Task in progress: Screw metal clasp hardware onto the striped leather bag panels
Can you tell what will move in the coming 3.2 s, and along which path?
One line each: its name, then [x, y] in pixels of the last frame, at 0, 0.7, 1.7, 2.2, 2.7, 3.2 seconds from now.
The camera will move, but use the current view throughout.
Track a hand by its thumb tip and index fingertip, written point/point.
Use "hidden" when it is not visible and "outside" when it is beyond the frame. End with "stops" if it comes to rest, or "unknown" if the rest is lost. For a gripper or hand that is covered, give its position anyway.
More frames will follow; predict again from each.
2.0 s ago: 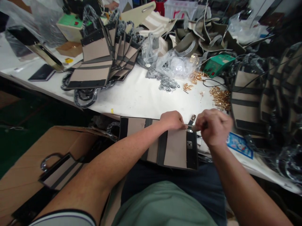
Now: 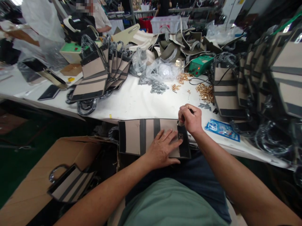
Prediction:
screwdriver with taped handle: [188, 114] [188, 113] [194, 127] [190, 129] [191, 129] [186, 121]
left hand: [180, 163]/[182, 141] [174, 159]/[183, 140] [171, 156]/[183, 139] stops
right hand: [181, 108]/[184, 118] [180, 106]/[183, 117] [193, 118]/[196, 128] [198, 118]/[199, 128] [201, 117]/[201, 126] [178, 115]/[182, 125]

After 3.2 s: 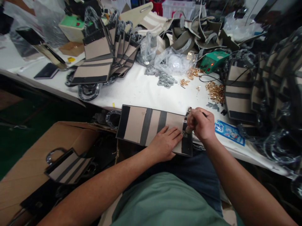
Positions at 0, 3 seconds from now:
beige and black striped bag panel: [154, 129] [216, 78]
screwdriver with taped handle: [197, 119] [261, 117]
right hand: [190, 111]/[193, 122] [242, 113]/[248, 88]

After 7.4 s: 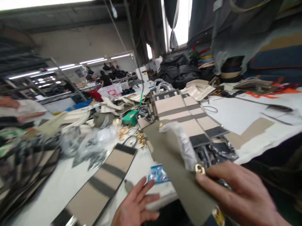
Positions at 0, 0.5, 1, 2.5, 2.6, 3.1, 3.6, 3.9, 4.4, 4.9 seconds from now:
olive leather panel with wrapped handle and gold buckles: [191, 134] outside outside outside outside outside outside outside outside outside

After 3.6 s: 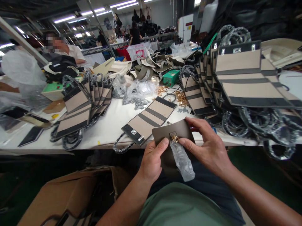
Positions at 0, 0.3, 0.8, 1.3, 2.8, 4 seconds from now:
olive leather panel with wrapped handle and gold buckles: [175, 144] [177, 142] [179, 135] [167, 127] [180, 132] [183, 132]
left hand: [167, 139]/[171, 135] [170, 136]/[174, 132] [177, 145]/[178, 153] [175, 144]/[175, 140] [186, 145]/[183, 143] [185, 140]/[182, 138]
right hand: [181, 140]/[186, 120] [186, 137]/[189, 119] [198, 126]/[203, 119] [185, 150]/[182, 145] [188, 134]/[190, 144] [193, 130]/[192, 142]

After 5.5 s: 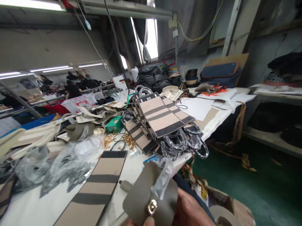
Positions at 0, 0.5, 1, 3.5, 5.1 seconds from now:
beige and black striped bag panel: [96, 190] [96, 190] [96, 190] outside [159, 207]
olive leather panel with wrapped handle and gold buckles: [151, 196] [228, 160] hidden hidden hidden
right hand: [180, 194]/[166, 203] [224, 126]/[222, 133] [135, 167]/[135, 162] [103, 204]/[113, 195] unknown

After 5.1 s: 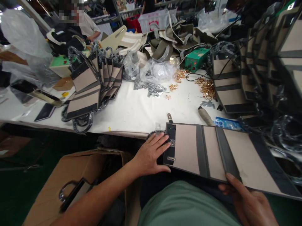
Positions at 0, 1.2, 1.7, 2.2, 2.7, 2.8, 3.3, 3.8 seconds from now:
beige and black striped bag panel: [215, 154] [212, 150] [210, 153] [207, 151] [206, 154] [205, 154] [204, 151] [207, 151]
screwdriver with taped handle: [206, 117] [207, 110] [191, 132] [178, 134] [173, 138] [171, 138] [165, 135] [171, 138]
left hand: [171, 169]/[171, 144] [175, 162]/[176, 144] [176, 160]/[175, 141] [175, 157]/[175, 140] [174, 155]/[173, 139] stops

